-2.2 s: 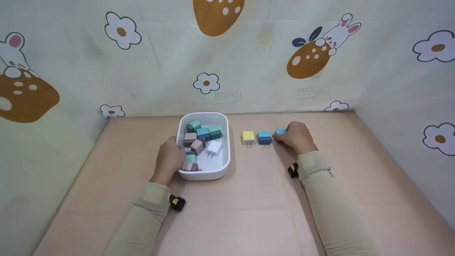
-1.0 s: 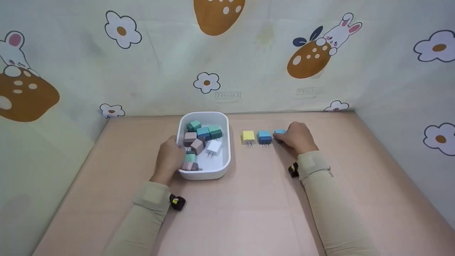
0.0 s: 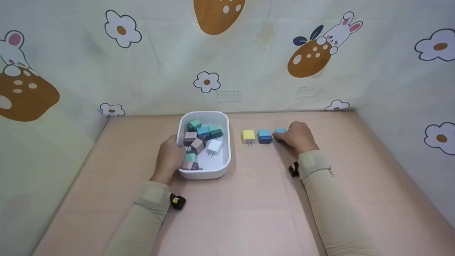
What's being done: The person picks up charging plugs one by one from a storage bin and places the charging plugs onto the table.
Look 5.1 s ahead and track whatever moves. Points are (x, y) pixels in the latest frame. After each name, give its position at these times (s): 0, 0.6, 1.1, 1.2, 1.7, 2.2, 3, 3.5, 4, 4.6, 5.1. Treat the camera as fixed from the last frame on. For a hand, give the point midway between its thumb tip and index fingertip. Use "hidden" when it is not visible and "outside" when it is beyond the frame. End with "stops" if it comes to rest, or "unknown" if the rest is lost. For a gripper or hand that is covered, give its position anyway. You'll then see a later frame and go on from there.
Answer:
pink and brown charging plug: (197, 145) (197, 145) (197, 145) (197, 145) (197, 145) (197, 145) (197, 145) (196, 146) (196, 148) (205, 156) (204, 160)
right hand: (278, 139) (278, 139) (281, 137) (283, 135) (282, 126) (261, 126) (203, 155) (197, 152) (193, 154) (200, 154) (200, 162)

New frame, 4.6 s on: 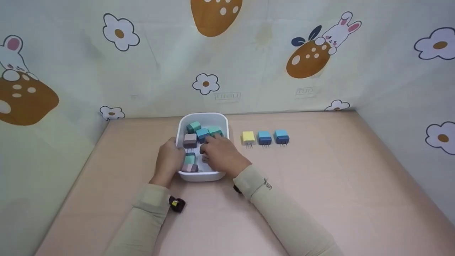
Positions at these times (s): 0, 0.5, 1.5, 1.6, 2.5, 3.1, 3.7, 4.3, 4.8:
pink and brown charging plug: (205, 158) (203, 162) (204, 162) (205, 161) (262, 114) (302, 118) (297, 135) (295, 137) (294, 138)
right hand: (200, 156) (200, 164) (199, 167) (199, 165) (255, 116) (296, 121) (294, 133) (292, 138) (291, 139)

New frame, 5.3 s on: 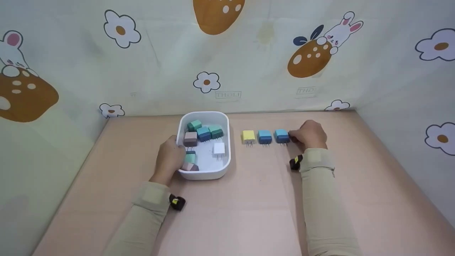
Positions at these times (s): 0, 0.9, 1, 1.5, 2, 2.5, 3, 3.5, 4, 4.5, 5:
two-tone green charging plug: (191, 156) (191, 156) (191, 156) (191, 156) (191, 156) (191, 156) (191, 156) (191, 156) (191, 158) (194, 160) (199, 148)
right hand: (291, 138) (291, 138) (291, 137) (293, 136) (292, 114) (263, 111) (215, 139) (192, 159) (190, 160) (192, 163) (195, 152)

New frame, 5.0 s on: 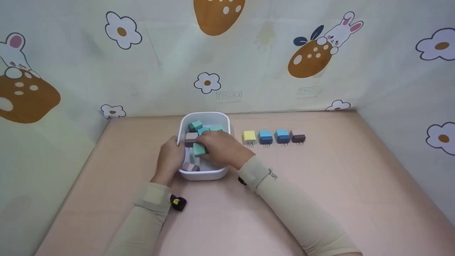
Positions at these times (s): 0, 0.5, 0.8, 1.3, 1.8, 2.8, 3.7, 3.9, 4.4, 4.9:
two-tone green charging plug: (200, 149) (238, 122) (271, 117) (307, 118) (312, 124) (311, 131) stops
right hand: (196, 152) (231, 125) (265, 120) (303, 120) (308, 126) (309, 133) (311, 138) stops

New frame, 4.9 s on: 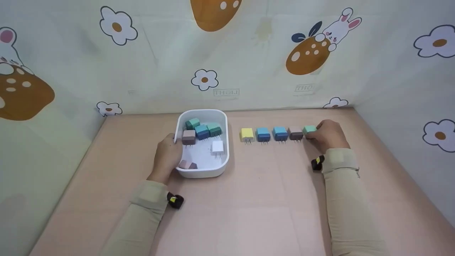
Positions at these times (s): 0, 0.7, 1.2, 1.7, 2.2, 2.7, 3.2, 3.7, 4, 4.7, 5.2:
white charging plug: (218, 146) (218, 146) (218, 146) (218, 146) (218, 146) (218, 146) hidden hidden hidden hidden (209, 134)
right hand: (308, 137) (308, 138) (307, 138) (309, 119) (261, 117) (211, 141) (210, 146) (202, 153) (204, 153) (199, 155) (204, 139)

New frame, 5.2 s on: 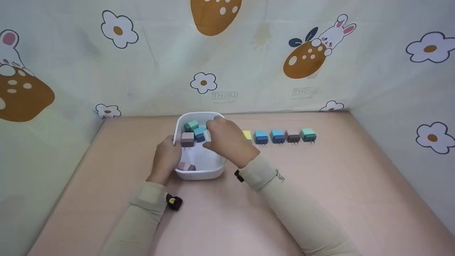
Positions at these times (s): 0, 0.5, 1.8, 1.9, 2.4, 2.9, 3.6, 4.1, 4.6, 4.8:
white charging plug: (208, 136) (237, 133) (244, 149) stops
right hand: (203, 141) (232, 138) (239, 156) (239, 156) (240, 158) (241, 156) stops

